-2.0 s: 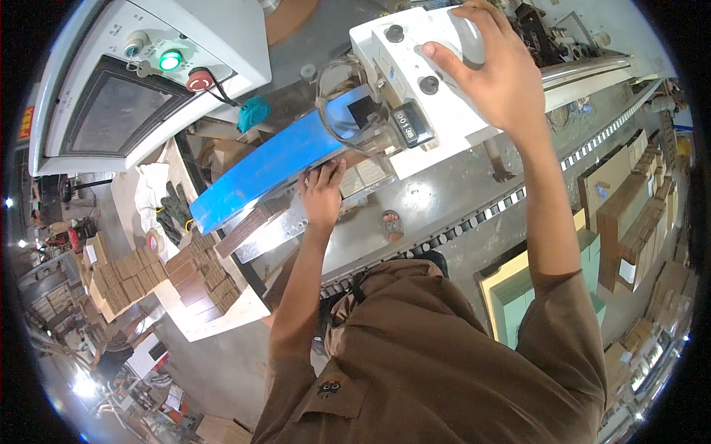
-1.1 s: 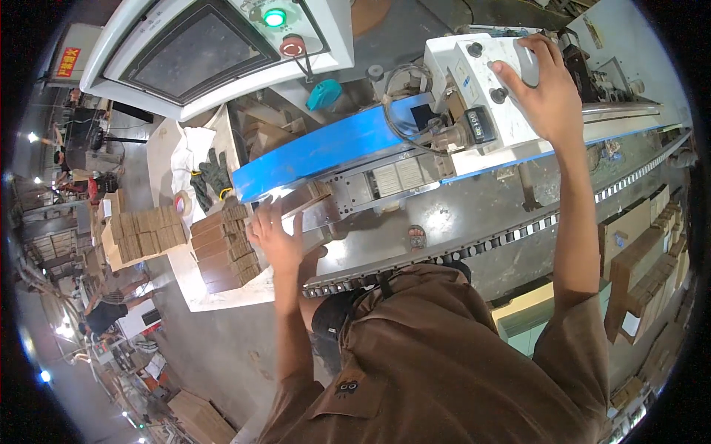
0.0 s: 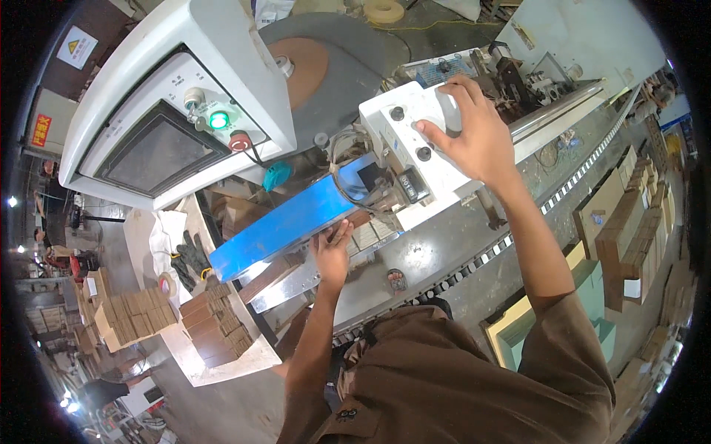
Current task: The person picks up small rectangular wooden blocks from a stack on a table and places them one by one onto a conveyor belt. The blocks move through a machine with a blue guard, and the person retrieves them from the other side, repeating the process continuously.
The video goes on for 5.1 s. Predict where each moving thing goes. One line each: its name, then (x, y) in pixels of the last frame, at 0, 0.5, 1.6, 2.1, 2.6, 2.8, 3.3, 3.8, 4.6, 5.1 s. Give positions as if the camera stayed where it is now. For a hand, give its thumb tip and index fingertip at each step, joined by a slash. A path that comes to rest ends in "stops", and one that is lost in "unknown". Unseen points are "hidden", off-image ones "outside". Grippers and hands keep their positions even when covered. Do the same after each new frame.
brown wooden block: (345, 225) (370, 213) hidden hidden hidden hidden hidden hidden hidden hidden
brown wooden block: (264, 279) (264, 279) (305, 262) (343, 225) (350, 223) (364, 221) hidden hidden hidden hidden
brown wooden block: hidden hidden hidden (268, 277) (268, 277) (268, 277) (268, 277) (273, 274) (347, 227) (361, 224)
left hand: (338, 243)/(349, 226) (363, 227)/(370, 218) (310, 271)/(296, 256) (338, 241)/(343, 224) (345, 243)/(350, 223) (358, 234)/(362, 216) (354, 230)/(353, 219) (275, 288)/(260, 272) (345, 243)/(349, 226) (362, 242)/(368, 217)
right hand: (421, 126)/(447, 91) (419, 127)/(444, 92) (406, 120)/(428, 83) (406, 122)/(428, 85) (405, 126)/(429, 83) (407, 126)/(429, 86) (407, 120)/(429, 84) (410, 117)/(432, 80) stops

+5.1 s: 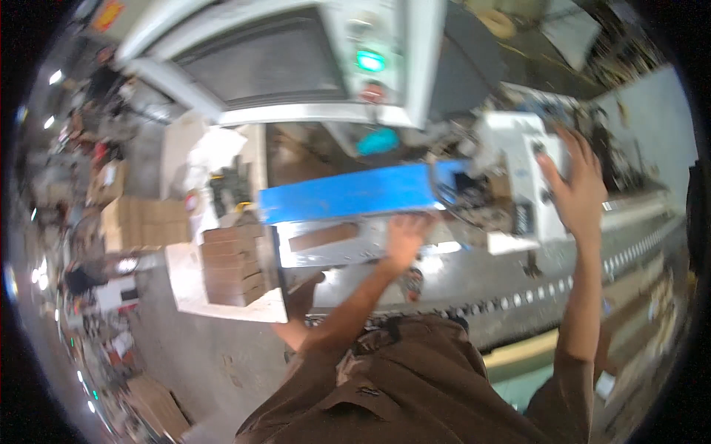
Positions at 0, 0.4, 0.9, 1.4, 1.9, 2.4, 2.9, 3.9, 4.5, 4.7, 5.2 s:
brown wooden block: (425, 220) (444, 211) hidden hidden hidden hidden hidden hidden hidden hidden hidden
brown wooden block: (323, 236) (323, 236) (324, 234) (326, 233) (414, 214) (412, 214) (443, 213) hidden hidden hidden hidden
brown wooden block: hidden hidden hidden hidden (323, 235) (323, 235) (323, 235) (327, 231) (357, 230) (407, 229) (411, 216)
left hand: (416, 236)/(432, 216) (440, 222)/(447, 211) (337, 250)/(321, 231) (325, 247)/(322, 224) (407, 227)/(415, 210) (404, 230)/(415, 211) (438, 225)/(446, 214) (331, 247)/(320, 228) (342, 241)/(341, 223) (392, 240)/(395, 222) (398, 232)/(410, 217)
right hand: (542, 157)/(564, 131) (546, 152)/(562, 130) (548, 152)/(562, 130) (545, 152)/(564, 130) (543, 153)/(561, 129) (539, 153)/(561, 129) (550, 149)/(564, 126) (550, 142)/(564, 121) (554, 147)/(568, 126) (545, 149)/(562, 127) (540, 155)/(562, 131)

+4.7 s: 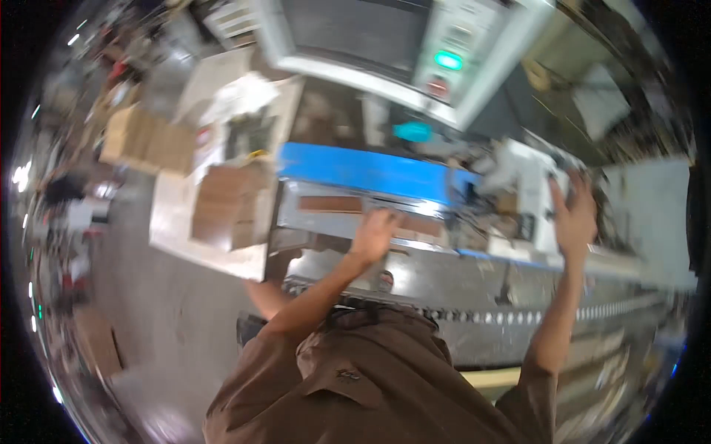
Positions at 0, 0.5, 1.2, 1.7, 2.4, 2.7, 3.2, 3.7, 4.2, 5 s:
brown wooden block: (409, 223) (415, 213) (444, 217) hidden hidden hidden hidden hidden hidden hidden
brown wooden block: (330, 204) (330, 204) (330, 204) (332, 204) (406, 218) (414, 212) (420, 215) hidden hidden hidden
brown wooden block: hidden hidden hidden hidden (334, 204) (334, 204) (334, 204) (334, 204) (332, 204) (405, 209)
left hand: (392, 229)/(399, 214) (398, 224)/(413, 213) (436, 227)/(447, 218) (337, 221)/(335, 200) (398, 229)/(404, 213) (400, 220)/(414, 210) (407, 224)/(426, 213) (409, 212)/(413, 204) (318, 223)/(315, 200) (387, 217)/(399, 206)
right hand: (554, 185)/(572, 174) (551, 187)/(572, 176) (556, 188)/(574, 177) (555, 187)/(572, 175) (550, 184)/(570, 174) (552, 186)/(570, 176) (542, 185)/(564, 183) (539, 179)/(561, 177) (550, 185)/(570, 176) (549, 184)/(570, 174)

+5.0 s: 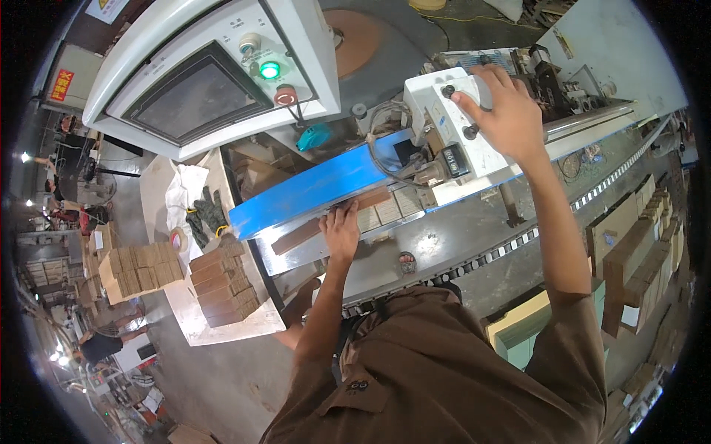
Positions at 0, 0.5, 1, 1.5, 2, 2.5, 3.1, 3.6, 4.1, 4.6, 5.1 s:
brown wooden block: (362, 201) (369, 200) (400, 191) hidden hidden hidden hidden hidden hidden hidden hidden
brown wooden block: (298, 235) (298, 235) (298, 235) (299, 235) (313, 228) (366, 199) (382, 197) (391, 191) hidden hidden hidden
brown wooden block: hidden hidden hidden hidden hidden (300, 235) (300, 235) (300, 235) (314, 230) (372, 198) (386, 195)
left hand: (352, 217)/(355, 202) (357, 219)/(367, 198) (397, 198)/(398, 189) (308, 249)/(299, 236) (319, 238)/(314, 220) (352, 218)/(361, 198) (374, 211)/(381, 193) (385, 203)/(387, 195) (323, 240)/(317, 221) (365, 216)/(373, 199) (383, 211)/(390, 191)

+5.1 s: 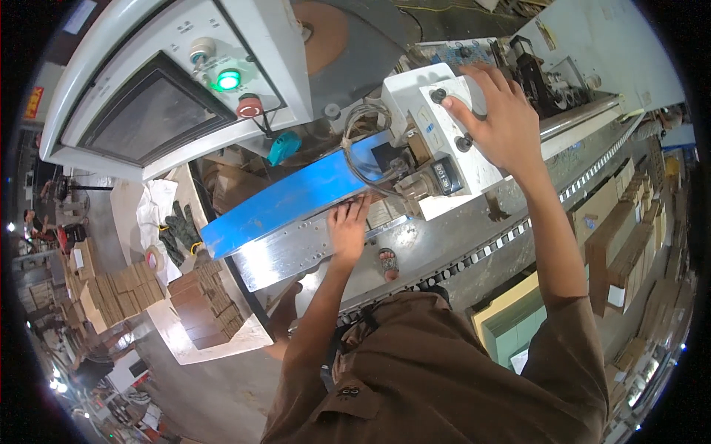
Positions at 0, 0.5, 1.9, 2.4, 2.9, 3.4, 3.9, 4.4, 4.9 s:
brown wooden block: (363, 201) (341, 214) hidden hidden hidden hidden hidden hidden hidden
small stack of brown wooden blocks: hidden hidden (214, 341) (246, 342) (258, 277) (254, 272) stops
brown wooden block: hidden hidden hidden hidden hidden (252, 267) (270, 252) (350, 205) (351, 207)
left hand: (361, 216)/(367, 195) (356, 210)/(352, 203) (204, 339)/(211, 327) (237, 351)/(242, 336) (243, 307)/(247, 299) (240, 296)/(223, 291) (272, 269)/(258, 254) (342, 220)/(345, 204) (344, 221)/(352, 204)
right hand: (446, 102)/(469, 71) (466, 89)/(476, 59) (227, 333)/(236, 332) (257, 339)/(266, 315) (264, 260)/(279, 241) (279, 276)/(294, 249) (482, 159)/(504, 100) (452, 112)/(479, 83) (466, 111)/(510, 78)

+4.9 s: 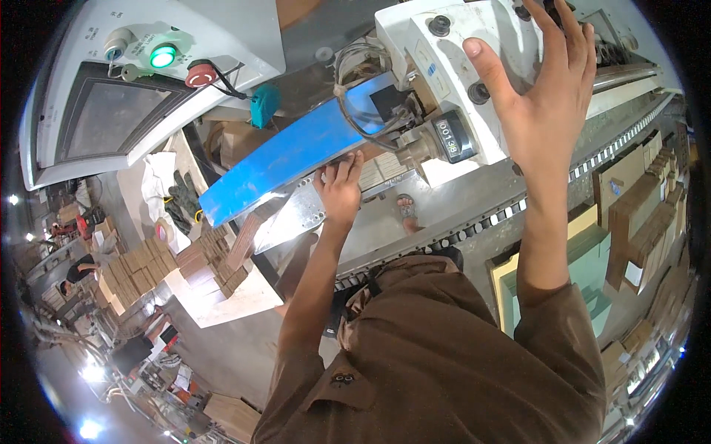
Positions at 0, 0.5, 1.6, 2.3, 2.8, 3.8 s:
brown wooden block: (358, 158) (373, 143) hidden hidden hidden hidden
brown wooden block: (241, 241) (241, 241) (354, 157) (369, 150) hidden hidden
brown wooden block: hidden hidden (246, 237) (246, 237) (246, 237) (326, 191)
left hand: (350, 174)/(358, 155) (375, 153)/(369, 150) (354, 168)/(351, 154) (363, 168)/(370, 150) (370, 156)/(365, 153) (322, 204)/(311, 187)
right hand: (485, 49)/(544, 13) (465, 36)/outside (458, 38)/(505, 2) (461, 48)/(507, 10) (447, 91)/(493, 16) (464, 68)/(495, 9)

